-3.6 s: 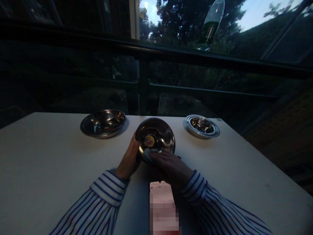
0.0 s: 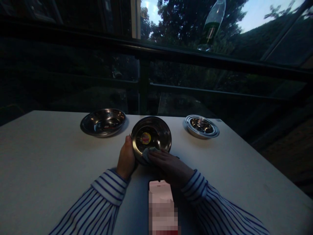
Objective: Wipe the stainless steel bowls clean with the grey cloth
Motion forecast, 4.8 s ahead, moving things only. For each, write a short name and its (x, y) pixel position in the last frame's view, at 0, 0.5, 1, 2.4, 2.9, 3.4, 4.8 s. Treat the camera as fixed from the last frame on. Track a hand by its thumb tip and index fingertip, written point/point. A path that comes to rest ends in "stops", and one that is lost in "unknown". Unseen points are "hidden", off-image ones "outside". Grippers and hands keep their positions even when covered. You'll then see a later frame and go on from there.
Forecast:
grey cloth: (148, 154) (144, 153) (149, 155) (144, 156) (150, 155) (144, 154) (160, 147)
right hand: (159, 171)/(146, 157) (149, 174)/(142, 154) (154, 166)/(147, 157) (154, 174)/(143, 158) (158, 170)/(147, 158) (152, 170)/(142, 156) (162, 157)/(158, 157)

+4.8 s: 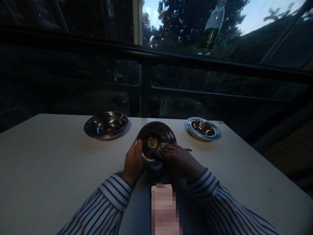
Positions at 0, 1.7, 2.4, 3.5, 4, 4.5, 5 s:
steel bowl with yellow sticker: (156, 145) hidden (159, 162) (157, 160) (157, 160) stops
grey cloth: (161, 150) (162, 144) (151, 152) (146, 160) (148, 153) (145, 168) (146, 167)
right hand: (164, 160)/(160, 160) (164, 148)/(158, 146) (156, 155)/(150, 151) (149, 166)/(145, 166) (152, 156)/(149, 155) (146, 171)/(145, 174) (147, 169)/(143, 173)

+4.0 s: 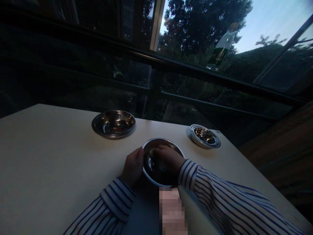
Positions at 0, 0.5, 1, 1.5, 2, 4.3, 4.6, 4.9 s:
grey cloth: (153, 155) (151, 169) (151, 168) (154, 152) (148, 154) (157, 165) (157, 166) (151, 165)
left hand: (145, 149)/(150, 151) (142, 148)/(147, 148) (142, 148)/(148, 145) (143, 147)/(149, 144) (142, 146)/(147, 143) stops
right hand: (157, 159)/(153, 157) (152, 173)/(150, 176) (152, 171)/(148, 174) (156, 155)/(151, 155) (155, 158)/(150, 157) (160, 167)/(157, 170) (159, 167)/(155, 170) (156, 167)/(152, 169)

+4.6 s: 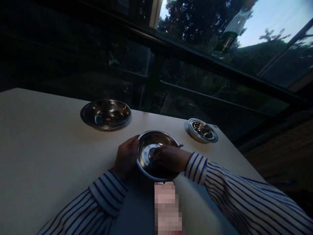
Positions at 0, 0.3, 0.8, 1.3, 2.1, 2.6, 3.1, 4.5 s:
grey cloth: (153, 160) (147, 159) (153, 161) (151, 161) (152, 142) (148, 142) (157, 150) (152, 159)
right hand: (155, 160)/(151, 164) (152, 160)/(147, 163) (158, 165)/(155, 167) (159, 163)/(155, 164) (152, 143)/(150, 143) (153, 147)/(150, 146) (161, 152)/(159, 154) (157, 161)/(152, 163)

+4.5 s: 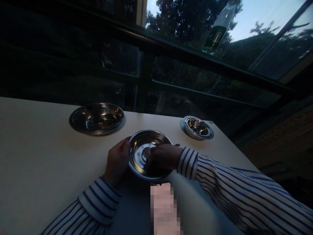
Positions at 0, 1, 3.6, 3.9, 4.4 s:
grey cloth: (149, 161) (144, 162) hidden hidden (136, 150)
right hand: (153, 163)/(149, 165) (146, 165)/(142, 166) unknown

